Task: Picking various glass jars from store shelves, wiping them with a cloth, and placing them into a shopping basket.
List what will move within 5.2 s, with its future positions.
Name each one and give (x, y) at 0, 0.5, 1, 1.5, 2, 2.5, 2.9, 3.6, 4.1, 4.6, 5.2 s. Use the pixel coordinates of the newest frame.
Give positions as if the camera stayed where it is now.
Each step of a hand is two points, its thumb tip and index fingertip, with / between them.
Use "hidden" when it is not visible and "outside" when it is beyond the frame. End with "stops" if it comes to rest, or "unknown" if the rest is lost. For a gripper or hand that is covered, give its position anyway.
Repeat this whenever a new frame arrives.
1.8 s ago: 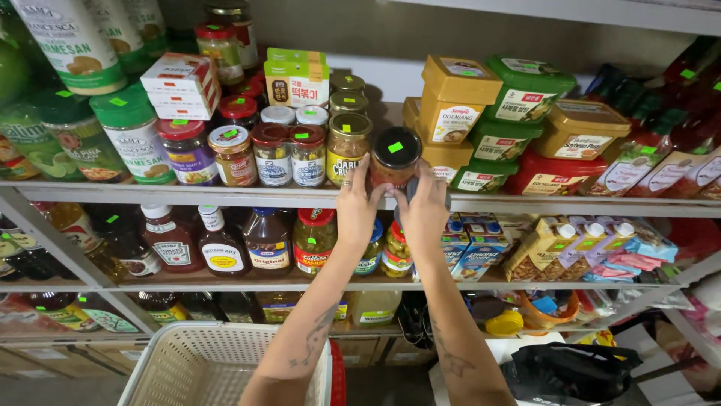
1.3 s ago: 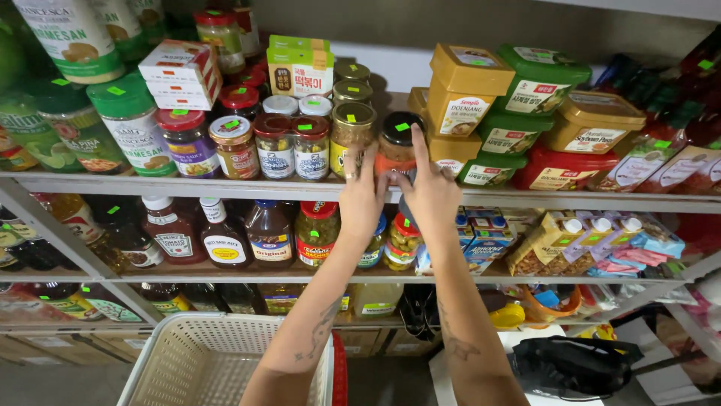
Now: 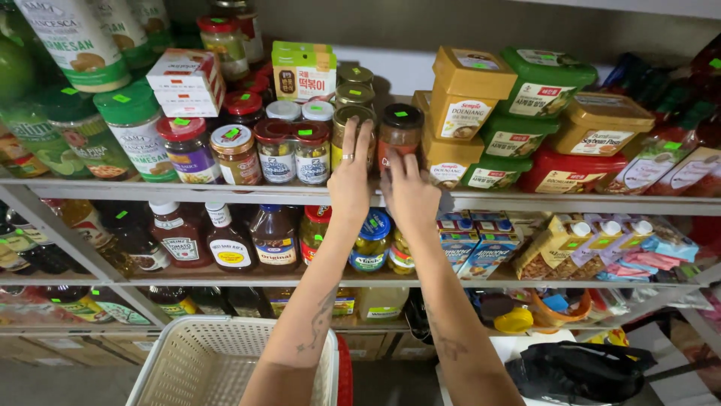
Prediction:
chili crunch jar with black lid: (399, 135) (396, 126) (389, 128) (389, 128) (389, 128) (389, 128) (389, 128) (393, 113) (406, 122) (400, 119) (399, 119)
dark gray cloth: (444, 201) (441, 198) (311, 198) (280, 197) (250, 197) (295, 204) (369, 189) (386, 186) (400, 194) (415, 216) (414, 215)
left hand: (354, 168)/(372, 124) (360, 167)/(356, 124) (246, 167)/(211, 136) (201, 168)/(155, 140) (206, 168)/(162, 143) (223, 171)/(161, 137) (293, 173)/(281, 127) (302, 168)/(287, 124) (367, 143)/(371, 118) (441, 149)/(399, 129) (445, 134)/(432, 152)
right hand: (385, 172)/(392, 147) (382, 170)/(389, 151) (296, 163)/(289, 125) (234, 159)/(222, 129) (231, 165)/(227, 136) (276, 152)/(280, 115) (341, 152)/(366, 109) (376, 140)/(388, 119) (401, 161)/(403, 130) (402, 177)/(409, 173) (424, 179)/(425, 184)

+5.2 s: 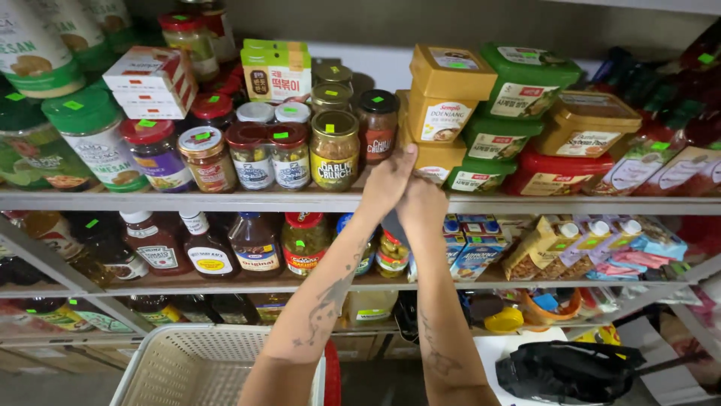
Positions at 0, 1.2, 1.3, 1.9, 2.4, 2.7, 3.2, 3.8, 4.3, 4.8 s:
chili crunch jar with black lid: hidden hidden hidden hidden hidden outside outside (370, 390) (394, 297) (409, 279)
dark gray cloth: (393, 226) (392, 217) (332, 279) outside outside outside outside (383, 385) (407, 323) (425, 270)
left hand: (423, 143)/(412, 159) (397, 226)/(396, 182) (334, 294)/(320, 227) outside (323, 401)/(318, 405) outside outside outside/(373, 358) (392, 294)/(373, 273) (408, 274)/(401, 264)
right hand: (403, 188)/(405, 193) (395, 205)/(389, 197) (326, 251)/(325, 244) outside/(307, 401) outside/(319, 393) outside/(342, 392) outside/(375, 395) (368, 379)/(373, 351) (403, 337)/(401, 295) (405, 287)/(410, 252)

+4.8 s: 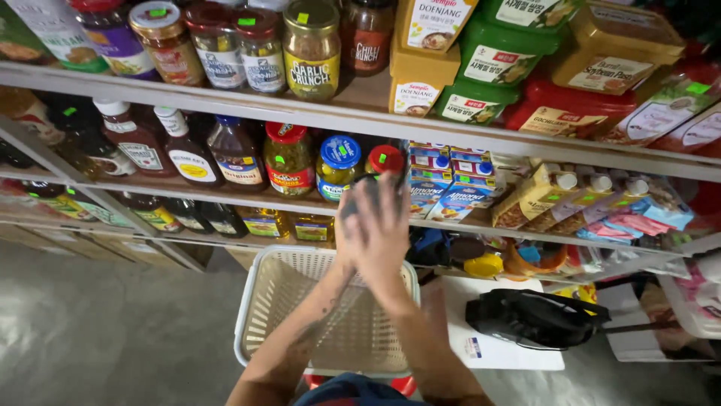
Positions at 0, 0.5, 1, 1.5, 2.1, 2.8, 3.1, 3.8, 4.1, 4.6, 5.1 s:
chili crunch jar with black lid: (363, 209) (346, 187) (325, 179) (332, 182) (335, 173) (341, 193) (336, 203) (364, 76) (362, 72) (365, 64) (351, 61)
dark gray cloth: (372, 201) (360, 196) (349, 195) (358, 227) (356, 228) (374, 201) (347, 183) (379, 144) (379, 127) (386, 107) hidden
left hand: (367, 206)/(363, 196) (350, 179)/(346, 162) (350, 174)/(332, 156) (355, 182)/(330, 145) (340, 165)/(327, 145) (296, 159)/(333, 156) (341, 178)/(344, 174) (365, 115)/(329, 47) (362, 108)/(336, 51) (363, 96)/(333, 40) (361, 95)/(328, 28)
right hand: (352, 213)/(359, 182) (366, 196)/(366, 166) (334, 203)/(347, 167) (368, 183)/(368, 174) (366, 182)/(367, 166) (389, 178)/(375, 167) (352, 181)/(360, 150) (350, 112)/(406, 71) (353, 109)/(404, 63) (363, 105)/(405, 75) (367, 103)/(365, 38)

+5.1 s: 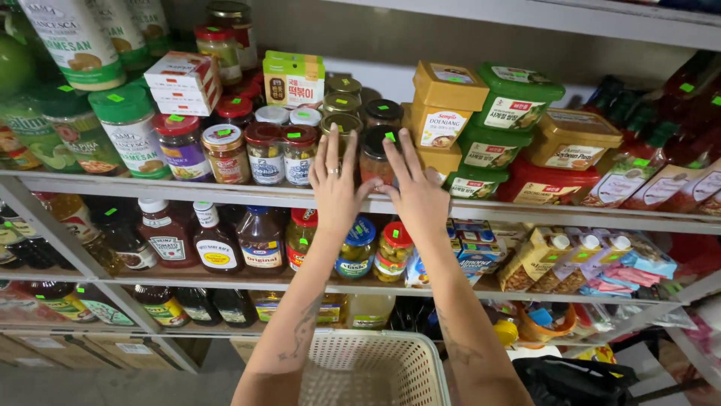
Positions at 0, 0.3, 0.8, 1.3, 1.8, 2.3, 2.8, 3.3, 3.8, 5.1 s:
dark gray cloth: hidden hidden hidden (424, 162) (466, 135) (442, 366) outside outside (431, 240) outside
yellow doenjang tub: (446, 105) (446, 105) (446, 105) (446, 105) (483, 91) (420, 292) outside outside (388, 404) hidden
yellow doenjang tub: (439, 164) (439, 164) (439, 164) (439, 164) (439, 164) (439, 164) (439, 164) (439, 164) (439, 164) (377, 349)
left hand: (382, 180)/(356, 135) (367, 180)/(351, 130) (346, 169)/(349, 131) (370, 169)/(350, 133) (467, 115)/(436, 72) (411, 324)/(384, 274) outside outside (407, 248)/(402, 229) (381, 366)/(355, 356)
right hand: (388, 186)/(386, 140) (384, 181)/(397, 137) (384, 178)/(391, 136) (407, 148)/(429, 136) (459, 125)/(472, 101) (425, 341)/(431, 302) outside outside (411, 234)/(424, 219) (380, 381)/(387, 348)

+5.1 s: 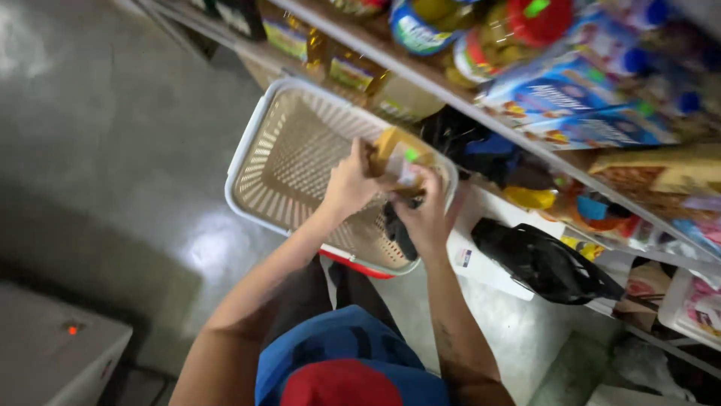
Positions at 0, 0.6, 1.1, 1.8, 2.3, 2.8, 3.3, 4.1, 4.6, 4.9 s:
dark gray cloth: (400, 229) (356, 231) outside outside outside (404, 219) (368, 185) (456, 200) outside outside
yellow doenjang tub: (401, 161) (348, 195) (343, 201) stops
stack of two green tubs: hidden hidden hidden hidden outside (393, 157) (356, 147) (359, 179) stops
left hand: (396, 179)/(372, 153) (338, 209)/(335, 209) (595, 106)/(607, 65) unknown
right hand: (386, 193)/(413, 165) (346, 203)/(353, 194) outside unknown

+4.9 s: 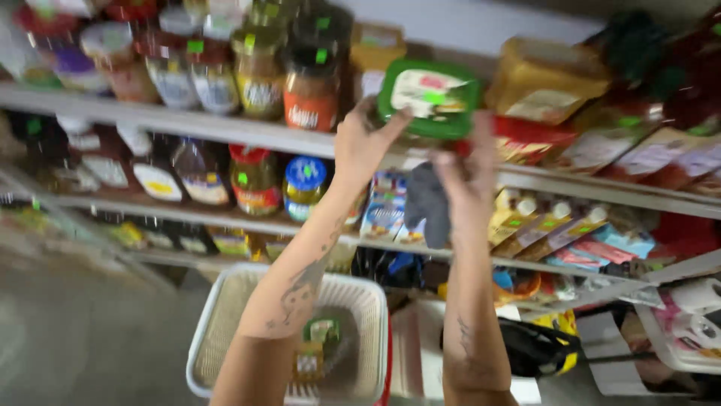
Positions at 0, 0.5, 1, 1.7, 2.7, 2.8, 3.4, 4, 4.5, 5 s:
chili crunch jar with black lid: (311, 90) (311, 90) (311, 90) (311, 90) (311, 90) (311, 90) (311, 90) (311, 90) (311, 90) (289, 68)
dark gray cloth: (429, 203) (353, 358) (327, 373) (398, 100) (318, 336) (295, 337) (289, 361) (343, 250) (379, 98) (381, 105)
yellow doenjang tub: (374, 56) hidden hidden (352, 36) (280, 288) (263, 305) (264, 331) hidden hidden hidden
green paste tub: (428, 99) (323, 307) (306, 333) (313, 328) (313, 328) (313, 328) (313, 328) (313, 328) hidden hidden
left hand: (415, 114)/(389, 108) (309, 321)/(294, 307) (290, 344)/(287, 337) (369, 69)/(363, 59) (277, 298)/(255, 288) (260, 320)/(247, 318) (249, 332)/(250, 337) (333, 246)/(332, 217) (352, 85)/(374, 59) (264, 58)/(257, 15)
right hand: (459, 155)/(483, 119) (339, 319)/(359, 302) (312, 344)/(324, 335) (369, 63)/(391, 3) (301, 298)/(313, 273) (271, 318)/(280, 303) (279, 340)/(282, 339) (334, 248)/(349, 223) (364, 115)/(370, 85) (276, 88)/(296, 30)

